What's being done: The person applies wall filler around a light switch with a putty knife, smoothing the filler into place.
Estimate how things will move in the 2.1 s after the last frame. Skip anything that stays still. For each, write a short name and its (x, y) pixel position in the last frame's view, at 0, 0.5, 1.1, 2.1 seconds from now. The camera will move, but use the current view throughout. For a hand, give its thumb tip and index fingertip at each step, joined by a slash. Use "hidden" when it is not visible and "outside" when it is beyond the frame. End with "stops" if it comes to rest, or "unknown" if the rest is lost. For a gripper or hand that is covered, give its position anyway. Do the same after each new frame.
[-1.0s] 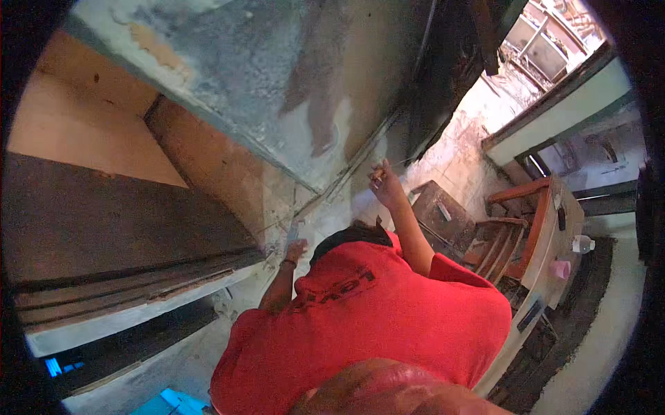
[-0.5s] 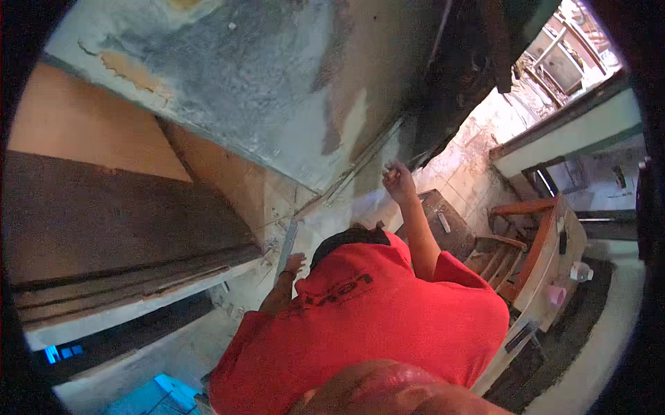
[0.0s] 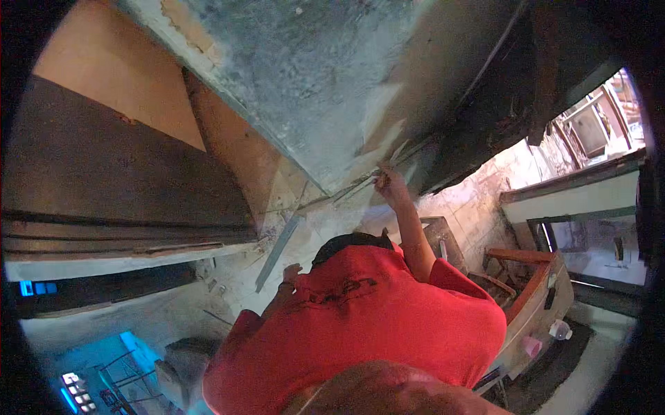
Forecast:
thin metal hand tool: (386, 172) (406, 189) (405, 174) (403, 191)
left hand: (303, 269)/(303, 263) (309, 251)/(310, 248) (310, 258)/(309, 255) (311, 263)/(310, 257)
right hand: (386, 166)/(380, 168) (404, 183)/(400, 183) (395, 182)/(392, 182) (395, 187)/(392, 188)

